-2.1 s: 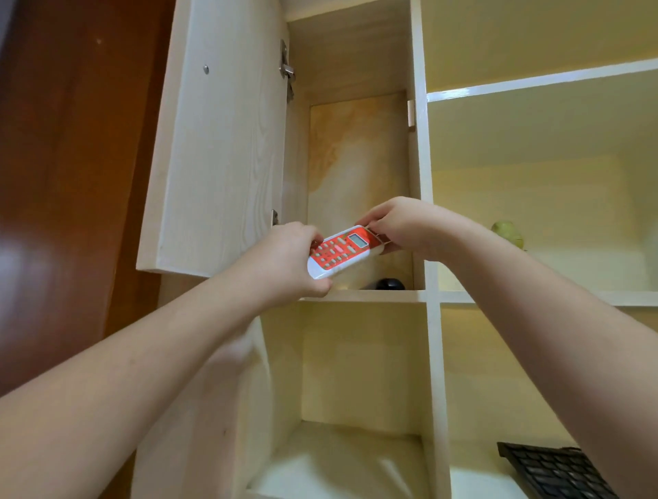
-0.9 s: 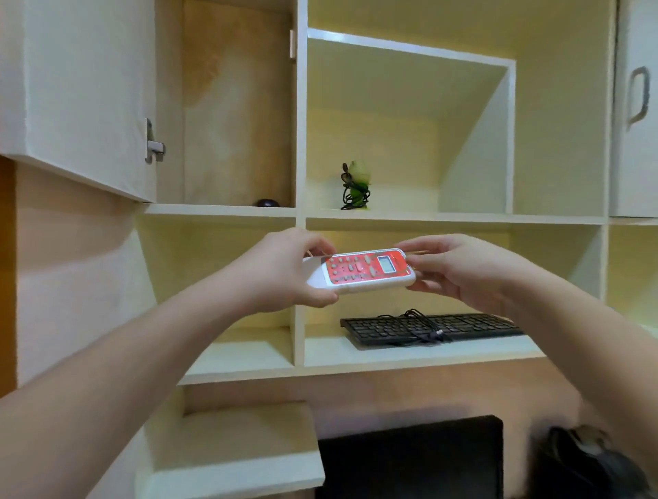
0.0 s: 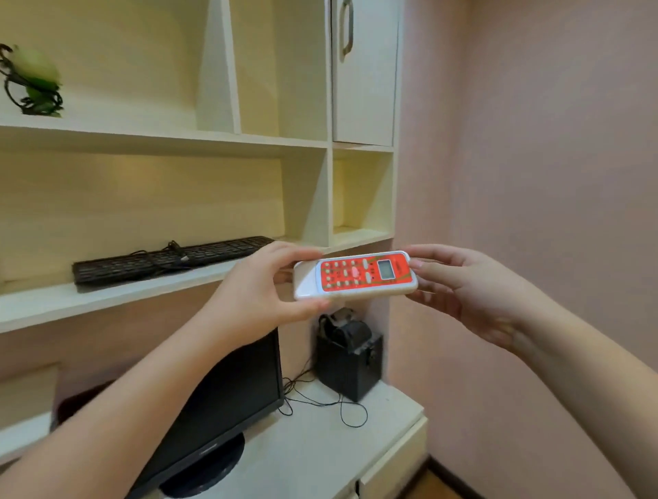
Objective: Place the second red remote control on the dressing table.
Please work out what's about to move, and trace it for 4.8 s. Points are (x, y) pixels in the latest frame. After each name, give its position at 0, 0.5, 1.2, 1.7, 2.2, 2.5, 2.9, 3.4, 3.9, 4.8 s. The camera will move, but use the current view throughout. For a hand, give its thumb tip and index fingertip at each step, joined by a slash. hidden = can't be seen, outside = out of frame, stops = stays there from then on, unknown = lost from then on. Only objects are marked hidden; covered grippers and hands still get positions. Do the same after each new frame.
red and white remote control: (355, 276) (453, 326) outside hidden hidden hidden hidden hidden hidden hidden
left hand: (329, 305)/(329, 254) (428, 342)/(432, 306) outside unknown
right hand: (408, 264)/(396, 259) (504, 327)/(495, 323) outside unknown

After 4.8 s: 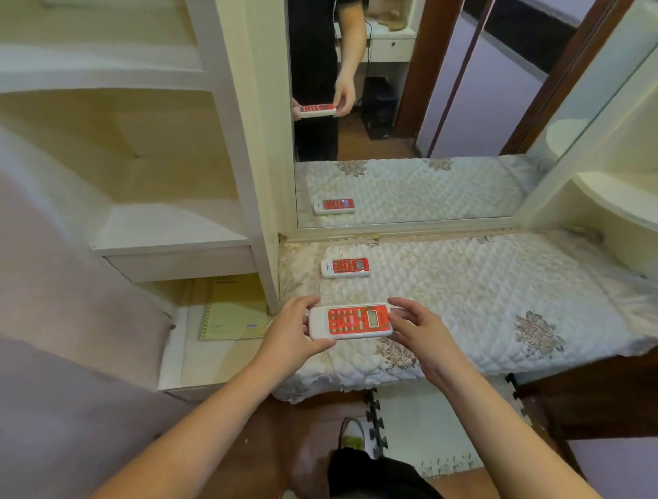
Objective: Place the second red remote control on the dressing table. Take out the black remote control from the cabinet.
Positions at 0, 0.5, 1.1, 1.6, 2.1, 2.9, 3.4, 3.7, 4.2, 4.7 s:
red and white remote control: (351, 321) (361, 309) (355, 312) (355, 312) (356, 313) (358, 314) (358, 314) (358, 314) (358, 314) hidden
left hand: (335, 341)/(319, 296) (353, 326)/(340, 298) (336, 309)/(324, 302) (334, 317)/(328, 306) (334, 321)/(332, 308) (313, 322)/(304, 315) (259, 379)/(236, 363) (198, 498)/(161, 486) outside outside
right hand: (389, 312)/(385, 302) (392, 302)/(386, 297) (386, 306)/(377, 306) (387, 310)/(381, 303) (390, 310)/(384, 307) (364, 297)/(367, 296) (303, 331)/(297, 308) (241, 408)/(235, 378) outside outside

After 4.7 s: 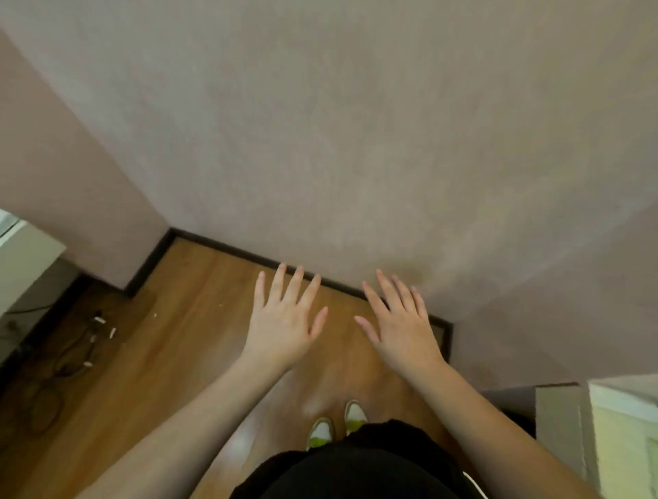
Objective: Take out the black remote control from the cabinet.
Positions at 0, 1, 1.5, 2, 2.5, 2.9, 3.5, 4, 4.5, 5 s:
left hand: (324, 310)/(313, 280) (4, 480)/outside outside outside outside unknown
right hand: (359, 315)/(369, 288) (52, 426)/(44, 388) outside outside outside unknown

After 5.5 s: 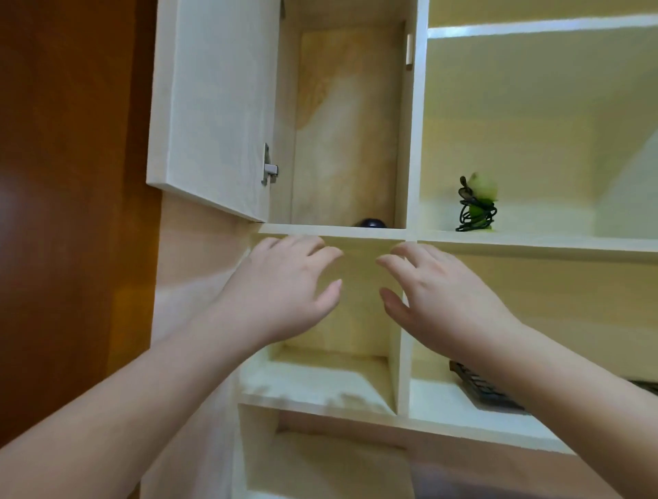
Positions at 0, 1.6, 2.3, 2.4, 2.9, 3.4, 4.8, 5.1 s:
black remote control: (371, 223) (346, 230) (337, 226) (335, 223) (341, 205) (365, 200) outside outside
left hand: (344, 275)/(346, 244) (320, 190)/(325, 208) (315, 187)/(319, 209) (316, 187)/(317, 207) (310, 177)/(318, 193) (328, 186)/(333, 191) (615, 382)/(587, 339) outside
right hand: (381, 288)/(385, 265) (351, 219)/(359, 225) (341, 226)/(361, 219) (341, 222)/(357, 220) (351, 206)/(356, 188) (378, 202)/(377, 170) outside unknown

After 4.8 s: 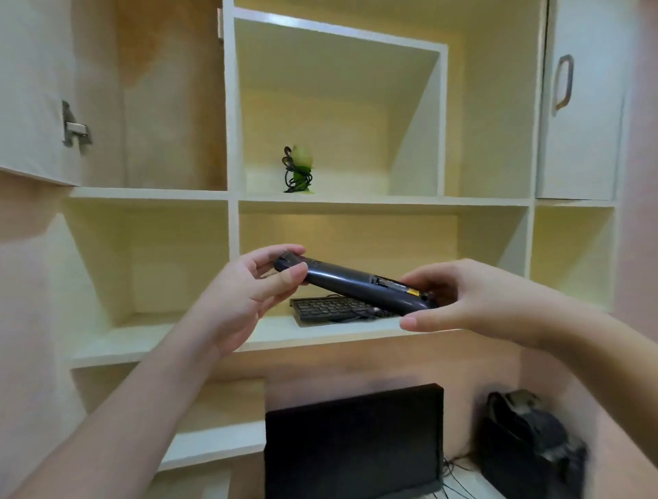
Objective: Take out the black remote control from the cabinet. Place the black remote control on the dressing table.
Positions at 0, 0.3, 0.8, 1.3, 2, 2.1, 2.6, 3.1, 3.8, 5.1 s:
black remote control: (355, 285) (482, 346) (610, 401) outside hidden hidden hidden hidden hidden hidden
left hand: (304, 274)/(308, 256) (442, 348)/(422, 312) (549, 400)/(537, 365) outside unknown
right hand: (398, 326)/(389, 297) (540, 380)/(518, 338) outside outside unknown

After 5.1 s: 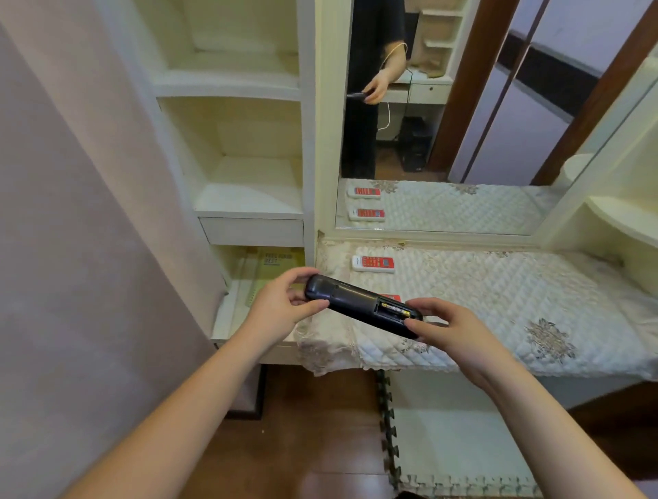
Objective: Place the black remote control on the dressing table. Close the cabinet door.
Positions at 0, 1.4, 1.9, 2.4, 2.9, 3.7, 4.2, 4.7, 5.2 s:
black remote control: (363, 306) (429, 263) (423, 277) (420, 286) stops
left hand: (327, 304)/(321, 271) (408, 248)/(410, 233) (405, 250)/(414, 246) (409, 259)/(417, 255) (405, 259)/(415, 255) (395, 263)/(403, 253) (389, 278)/(386, 265) (371, 303)/(371, 291) (411, 337)/(423, 320)
right hand: (408, 323)/(405, 305) (452, 281)/(450, 274) (438, 302)/(437, 296) (432, 312)/(437, 311) (432, 306)/(433, 307) (435, 296)/(433, 295) (432, 292)/(432, 289) (411, 317)/(421, 307) (441, 387)/(464, 374)

